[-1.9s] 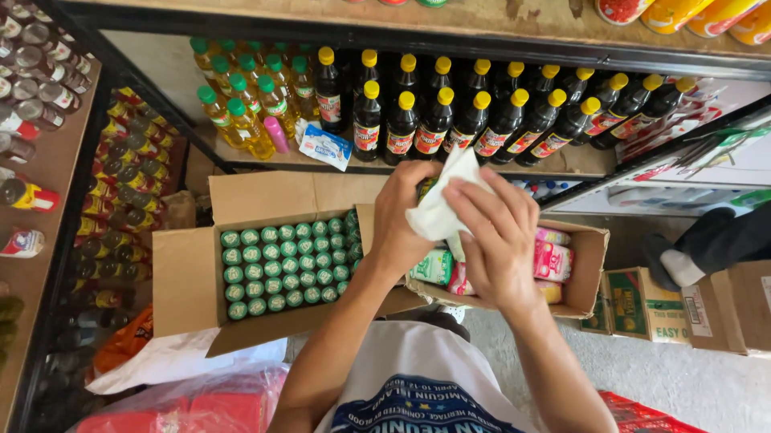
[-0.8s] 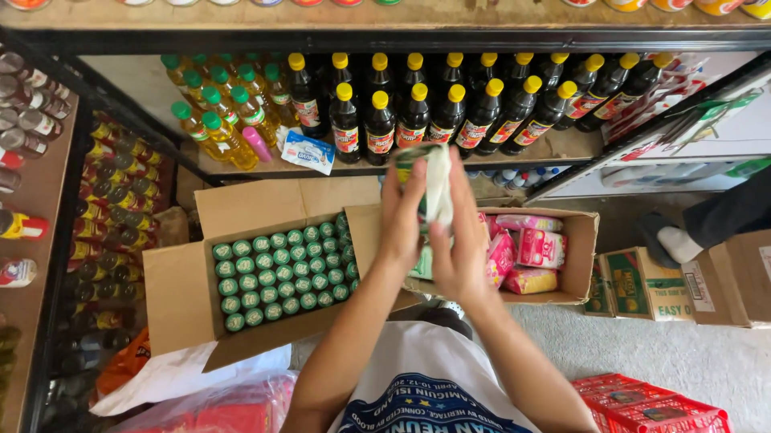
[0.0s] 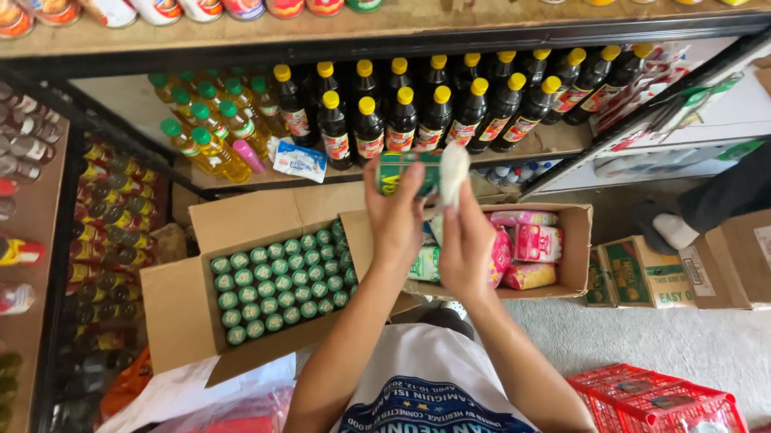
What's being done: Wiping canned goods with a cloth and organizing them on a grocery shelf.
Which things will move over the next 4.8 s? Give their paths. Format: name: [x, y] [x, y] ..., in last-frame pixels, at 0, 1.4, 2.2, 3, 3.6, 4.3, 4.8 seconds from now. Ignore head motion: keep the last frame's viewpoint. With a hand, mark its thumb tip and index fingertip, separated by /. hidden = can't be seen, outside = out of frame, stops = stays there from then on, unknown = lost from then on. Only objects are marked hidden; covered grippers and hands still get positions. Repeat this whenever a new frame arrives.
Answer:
white wiping cloth: [453, 172] [510, 166] [491, 147] [515, 159] outside outside outside
green Mega sardine can: [410, 174] [497, 148] [513, 146] [548, 119] outside outside outside
left hand: [420, 166]/[391, 154] [478, 139]/[441, 137] [455, 126]/[486, 113] [492, 113]/[471, 99] [438, 96]/[421, 74] [369, 171]/[377, 164] [377, 170]/[383, 164]
right hand: [456, 213]/[455, 181] [515, 185]/[531, 139] [511, 186]/[498, 117] [516, 158]/[498, 138] [435, 10]/outside outside outside

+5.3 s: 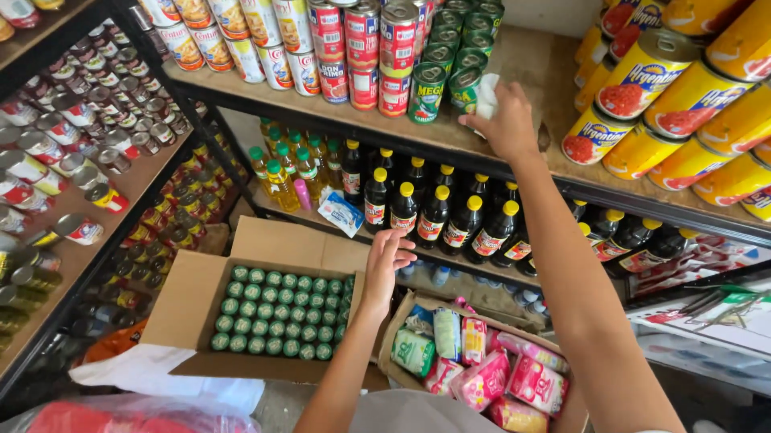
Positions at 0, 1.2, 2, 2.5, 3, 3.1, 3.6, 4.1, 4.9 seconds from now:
white wiping cloth: [487, 96] [339, 272] [343, 234] [374, 226] [389, 242] [384, 240] [385, 244] [378, 244] [370, 278]
green Mega sardine can: [465, 91] hidden [424, 104] [424, 104] [424, 104] [424, 104] [424, 104] [424, 104] hidden
left hand: [393, 235]/[404, 234] [342, 273]/[334, 269] [334, 233]/[329, 224] [362, 227]/[358, 205] [381, 238]/[383, 204] [377, 242]/[377, 202] [366, 236]/[376, 233] [369, 240]/[361, 214] [346, 296]/[342, 294]
right hand: [460, 117]/[490, 99] [348, 249]/[334, 244] [353, 230]/[355, 226] [387, 236]/[395, 206] [403, 241]/[408, 225] [393, 246]/[402, 223] [394, 246]/[398, 223] [390, 244]/[397, 223] [375, 283]/[373, 271]

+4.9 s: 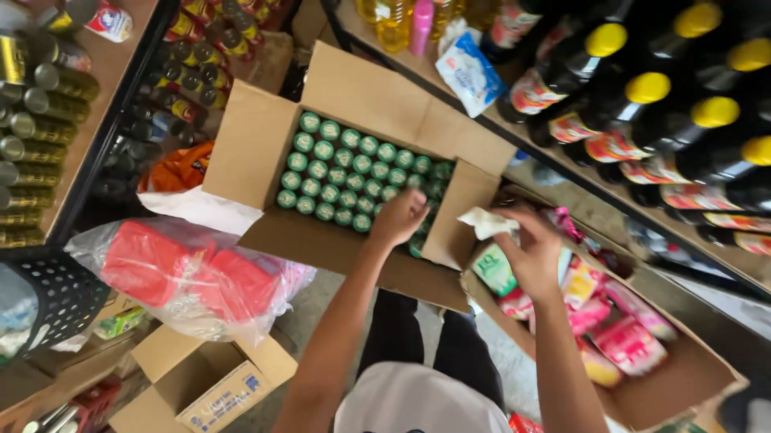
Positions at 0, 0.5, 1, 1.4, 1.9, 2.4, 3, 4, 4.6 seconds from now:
white wiping cloth: [487, 223] [476, 222] [459, 231] [429, 225] [437, 230] [651, 326] hidden hidden hidden
cardboard box of colorful packets: [590, 315] [590, 315] [590, 315] [590, 315] [590, 315] [585, 326] [577, 323] [595, 324] [588, 332]
cardboard box of green cans: [359, 178] [359, 178] [359, 178] [375, 186] [372, 189] [378, 175] [378, 175] [378, 175] [368, 162]
left hand: [431, 210]/[425, 202] [449, 246]/[440, 236] [420, 261]/[416, 245] [450, 266]/[439, 247] [443, 270]/[439, 266] [453, 275]/[434, 267] [477, 239]/[461, 242] [502, 258]/[499, 250] [417, 228]/[417, 214]
right hand: [492, 231]/[494, 215] [474, 232]/[478, 219] [463, 236]/[464, 227] [434, 226]/[434, 224] [442, 236]/[442, 227] [655, 336]/[668, 318] [664, 386]/[660, 399] [698, 383]/[708, 389] [696, 377]/[707, 393]

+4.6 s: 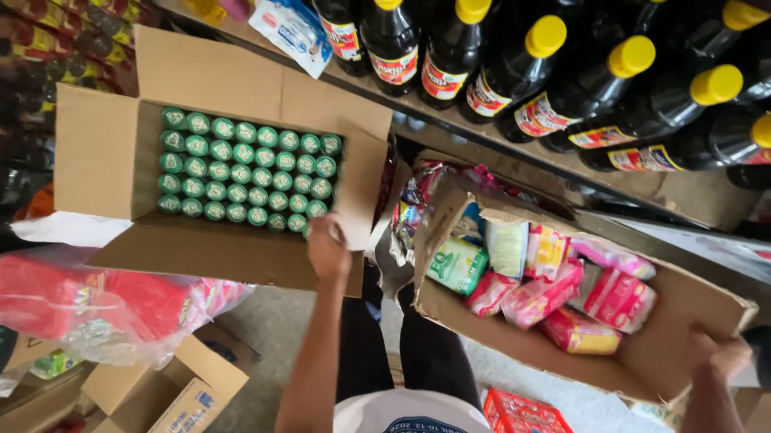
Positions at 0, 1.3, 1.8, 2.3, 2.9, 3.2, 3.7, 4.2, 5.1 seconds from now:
white wiping cloth: hidden hidden hidden [467, 211] [253, 207] [170, 284] hidden hidden hidden
green Mega sardine can: hidden hidden [323, 176] [328, 163] [293, 184] [290, 234] [576, 432] [578, 405] [383, 325]
cardboard box of colorful packets: [572, 295] [553, 281] [576, 305] [551, 298] stops
cardboard box of green cans: [251, 171] [263, 194] stops
left hand: [342, 231]/[337, 216] [385, 290]/[390, 285] [343, 183]/[332, 169] [358, 177]/[339, 151] [278, 172]/[297, 132] [262, 222]/[334, 157] [614, 421]/[644, 279] outside/[625, 284] [377, 324]/[481, 137]
right hand: [695, 323]/[710, 337] [680, 311]/[691, 311] [710, 323]/[728, 322] [455, 218]/[481, 201] [253, 251]/[264, 176] outside/[226, 200] unknown

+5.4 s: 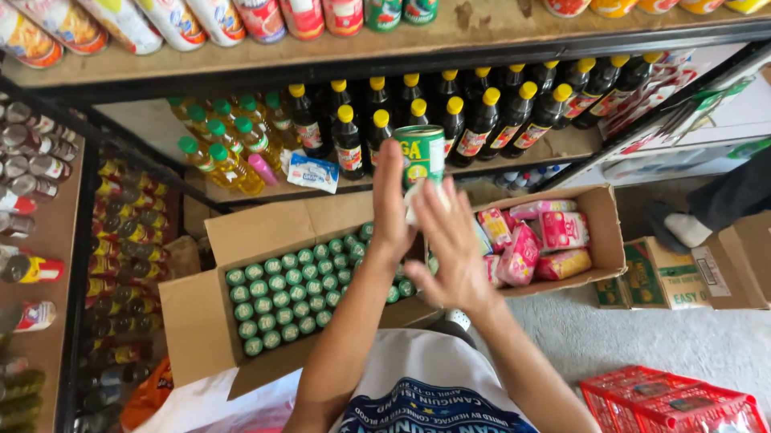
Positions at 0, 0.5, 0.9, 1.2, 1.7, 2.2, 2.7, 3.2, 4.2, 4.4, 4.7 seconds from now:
white wiping cloth: [422, 200] [416, 173] [407, 166] [414, 166] [418, 191] [433, 197] [449, 209] [433, 210] [453, 179] [457, 173] [444, 204]
green Mega sardine can: [419, 166] [419, 176] [414, 166] [410, 172] [408, 176] [423, 181] [438, 184] [423, 180] [424, 173] [450, 206] [433, 181]
left hand: [402, 149]/[409, 132] [395, 154]/[421, 151] [394, 151]/[412, 141] [405, 152]/[419, 138] [400, 152]/[407, 140] [434, 161]/[414, 140] [446, 176]/[442, 152] [424, 164]/[406, 149] [427, 162]/[423, 146] [442, 179]/[457, 165] [441, 166]/[430, 145]
right hand: [405, 273]/[419, 196] [407, 249]/[418, 168] [403, 243]/[411, 178] [408, 243]/[411, 171] [412, 248]/[415, 182] [426, 249]/[439, 184] [438, 255]/[450, 186] [422, 264]/[432, 200] [425, 264]/[440, 202] [447, 230]/[452, 166] [434, 259]/[452, 190]

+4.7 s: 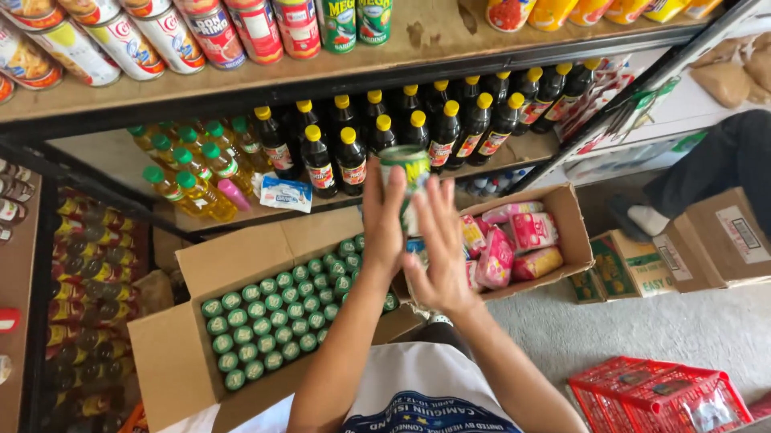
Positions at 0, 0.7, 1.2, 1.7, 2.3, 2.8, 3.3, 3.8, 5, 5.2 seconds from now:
white wiping cloth: [417, 204] [422, 200] [409, 214] [444, 162] [441, 191] [455, 174] [512, 127] [534, 117] [469, 145] [480, 148]
green Mega sardine can: [406, 184] [433, 179] [414, 180] [429, 198] [427, 152] [439, 135] [481, 146] [492, 138] [460, 155] [451, 147]
left hand: [412, 169]/[401, 149] [411, 164]/[427, 149] [403, 163]/[414, 154] [421, 175]/[432, 164] [428, 141]/[428, 130] [432, 122]/[428, 112] [477, 134]/[476, 114] [525, 158]/[485, 101] [475, 153]/[461, 127] [466, 142]/[451, 117]
right hand: [411, 259]/[424, 191] [420, 254]/[427, 182] [411, 263]/[414, 193] [433, 224]/[448, 150] [443, 244]/[446, 172] [467, 215]/[459, 152] [512, 169]/[500, 121] [541, 120]/[540, 106] [487, 140]/[471, 141] [493, 145]/[475, 146]

